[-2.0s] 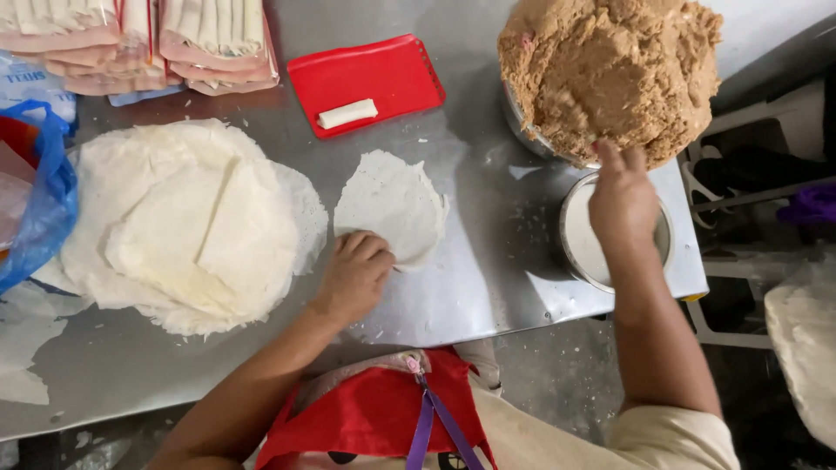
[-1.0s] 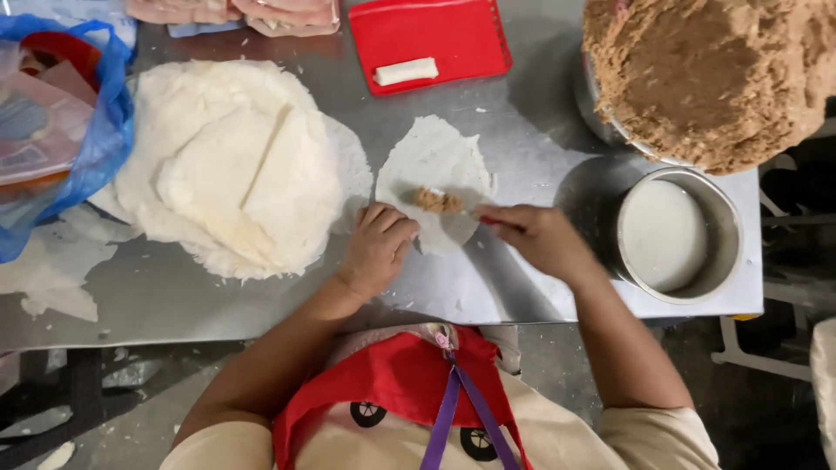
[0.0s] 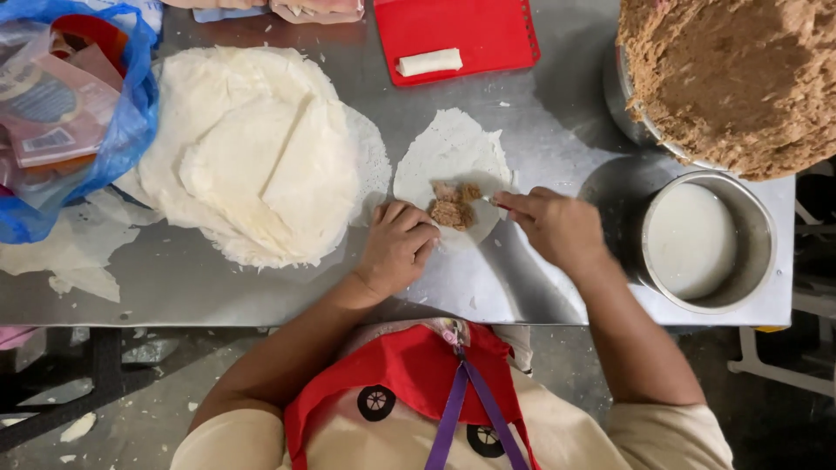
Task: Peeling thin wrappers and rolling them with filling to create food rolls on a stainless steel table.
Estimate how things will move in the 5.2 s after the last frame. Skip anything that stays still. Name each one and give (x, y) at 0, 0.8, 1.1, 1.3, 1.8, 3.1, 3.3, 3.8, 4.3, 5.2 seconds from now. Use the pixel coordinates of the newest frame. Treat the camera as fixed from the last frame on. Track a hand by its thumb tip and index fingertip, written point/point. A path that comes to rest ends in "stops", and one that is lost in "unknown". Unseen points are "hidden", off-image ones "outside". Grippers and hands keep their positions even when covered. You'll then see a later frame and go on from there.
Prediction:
red-handled fork: (490, 198) (706, 130) stops
thin spring roll wrapper: (451, 176) (463, 160) (456, 165) (457, 181) (456, 186) (458, 187) (459, 187) (457, 185) (458, 190) (459, 178)
left hand: (435, 232)/(433, 240) (455, 188)/(453, 167) (446, 207)/(451, 199) (442, 216)/(457, 207) (461, 218)/(466, 204) (452, 226)/(458, 211) (444, 221)/(456, 210) (442, 223)/(455, 213) (441, 228)/(456, 197) (446, 180)/(450, 182)
right hand: (515, 214)/(501, 199) (490, 196)/(492, 162) (464, 209)/(466, 199) (468, 228)/(467, 212) (471, 241)/(477, 235) (614, 274)/(651, 244) (613, 263)/(656, 232) (468, 186)/(475, 145) (454, 250)/(460, 210) (467, 189)/(473, 186)

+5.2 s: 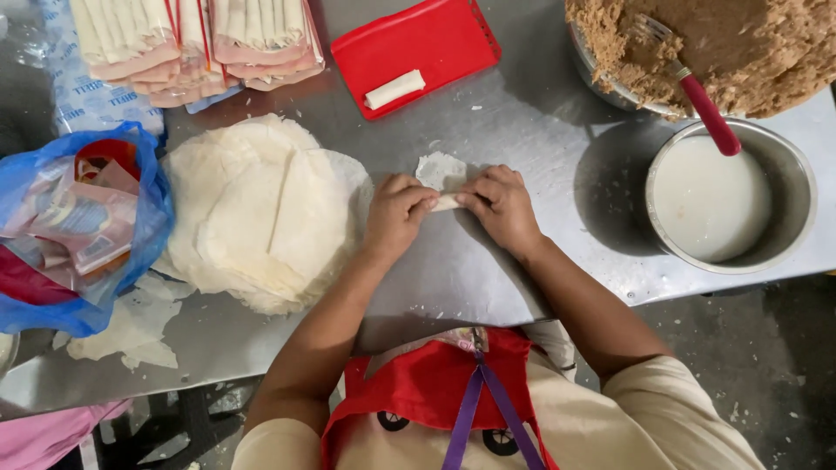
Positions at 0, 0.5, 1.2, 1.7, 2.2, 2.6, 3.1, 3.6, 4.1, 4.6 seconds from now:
red-handled fork: (686, 81) (686, 81) (686, 81) (686, 81) (686, 81) (686, 81) (686, 81) (686, 81) (679, 80) (717, 54)
thin spring roll wrapper: (444, 191) (445, 185) (442, 177) (441, 157) (412, 149) (379, 76) stops
thin spring roll wrapper: hidden hidden hidden hidden hidden hidden (286, 226) (402, 202) (465, 181) (469, 196)
left hand: (432, 196)/(436, 196) (433, 195)/(439, 184) (421, 186)/(427, 170) (419, 162)/(429, 141) (377, 147)/(354, 115) (381, 147)/(353, 114) (308, 191)/(289, 180) (362, 201)/(358, 185) (420, 247)/(441, 223) (429, 264)/(452, 252)
right hand: (456, 198)/(462, 194) (454, 196)/(458, 183) (454, 188)/(455, 171) (458, 155)/(456, 144) (426, 151)/(425, 139) (398, 69)/(387, 59) (409, 102)/(409, 94) (429, 169)/(430, 179) (665, 96)/(690, 64) (754, 80)/(738, 49)

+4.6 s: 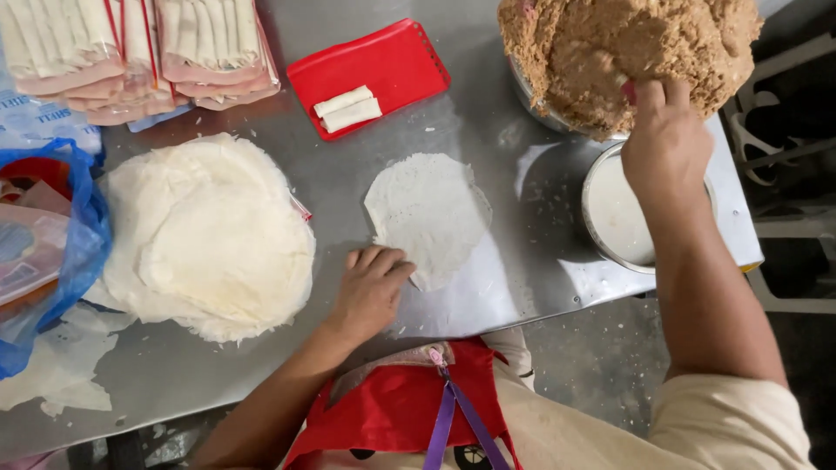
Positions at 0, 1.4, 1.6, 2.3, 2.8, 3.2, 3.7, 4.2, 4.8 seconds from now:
red-handled fork: (630, 91) (463, 247) (488, 247) (453, 226) (607, 116) stops
thin spring roll wrapper: (427, 219) (427, 219) (427, 219) (427, 219) (433, 194) (425, 203) (426, 202) (415, 204) (433, 212)
left hand: (389, 284)/(411, 270) (412, 278)/(414, 275) (412, 277)/(414, 274) (422, 282)/(420, 280) (420, 210)/(422, 197) (428, 242)/(439, 238) (435, 238)/(438, 235) (427, 270)/(434, 247) (430, 251)/(438, 233)
right hand: (658, 114)/(644, 88) (485, 253)/(471, 244) (506, 247)/(491, 240) (484, 241)/(472, 237) (580, 147)/(567, 147) (456, 246)/(456, 232) (463, 242)/(467, 236) (441, 241)/(439, 229) (486, 250)/(492, 224)

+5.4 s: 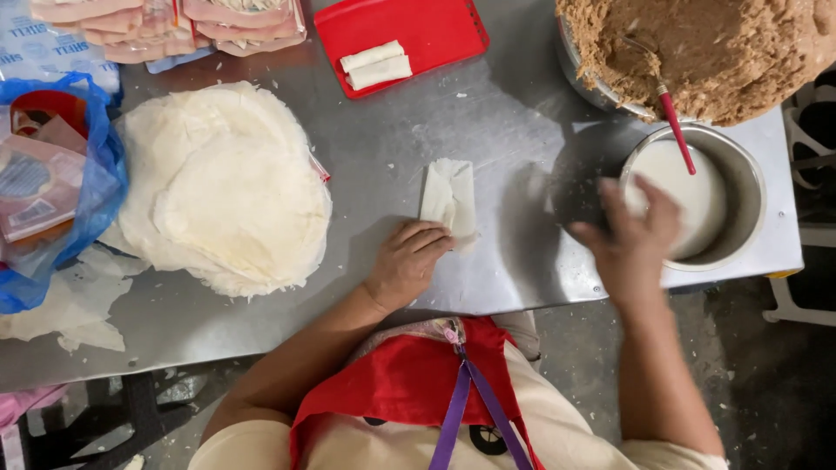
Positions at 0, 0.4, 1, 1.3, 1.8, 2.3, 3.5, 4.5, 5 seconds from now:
thin spring roll wrapper: (449, 204) (447, 206) (448, 209) (449, 204) (451, 197) (455, 191) (413, 79) (365, 84) (365, 84)
small stack of thin wrappers: hidden hidden hidden hidden hidden hidden hidden (245, 201) (348, 211)
left hand: (438, 242)/(453, 242) (438, 246)/(454, 240) (436, 235)/(438, 228) (440, 212)/(438, 217) (439, 197)/(441, 199) (441, 195)/(446, 183) (400, 94)/(411, 80) (316, 160)/(251, 105) (323, 189)/(315, 171)
right hand: (568, 226)/(601, 184) (460, 203)/(463, 160) (457, 257)/(457, 234) (458, 227)/(465, 211) (461, 205)/(467, 203) (458, 205)/(463, 183) (493, 162)/(485, 140) (489, 167)/(480, 151) (478, 183)/(469, 166)

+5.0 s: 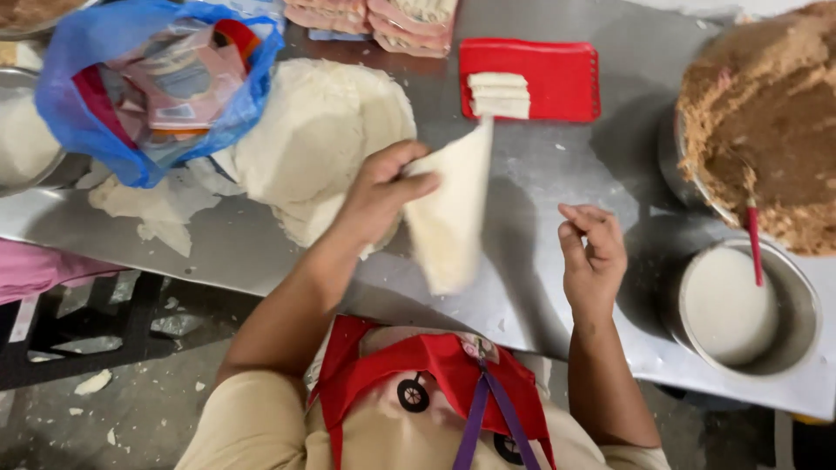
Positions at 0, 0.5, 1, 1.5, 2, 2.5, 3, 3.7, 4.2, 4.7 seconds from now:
small stack of thin wrappers: (451, 206) (511, 212) (514, 212) (517, 209) (517, 204) (521, 214) (518, 229) (570, 216) (511, 221) (503, 219)
thin spring roll wrapper: hidden hidden hidden hidden hidden hidden (468, 224) (441, 196) stops
left hand: (439, 180)/(436, 163) (474, 235)/(461, 201) (470, 223)/(474, 202) (462, 230)/(463, 205) (483, 255)/(479, 189) (482, 219)/(489, 188) (448, 197)/(462, 183) (494, 228)/(481, 184) (478, 229)/(486, 196) (468, 226)/(484, 202)
right hand: (565, 225)/(565, 207) (470, 246)/(485, 228) (485, 242)/(487, 235) (471, 265)/(489, 240) (493, 242)/(493, 236) (506, 236)/(512, 215) (542, 219)/(543, 216) (546, 231)/(544, 232) (487, 229)/(493, 230) (504, 242)/(512, 212)

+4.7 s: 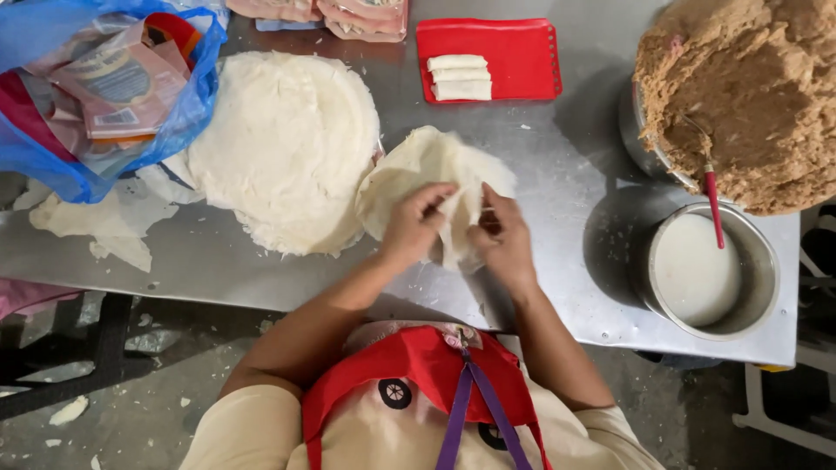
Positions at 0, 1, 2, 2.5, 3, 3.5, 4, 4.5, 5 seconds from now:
small stack of thin wrappers: (475, 202) (470, 213) (525, 218) (585, 198) (500, 201) (492, 203) (492, 204) (491, 203) (490, 197)
left hand: (441, 212)/(455, 187) (448, 211)/(451, 207) (445, 191)/(445, 156) (471, 197)/(471, 167) (471, 216)/(484, 197) (468, 224)/(473, 199) (458, 226)/(461, 198) (464, 229)/(468, 200) (455, 229)/(454, 187)
right hand: (478, 225)/(484, 194) (491, 198)/(489, 190) (562, 202)/(559, 205) (560, 222)/(559, 227) (481, 213)/(483, 214) (483, 216)/(484, 209) (479, 218)/(485, 200) (470, 231)/(481, 206) (465, 226)/(472, 213)

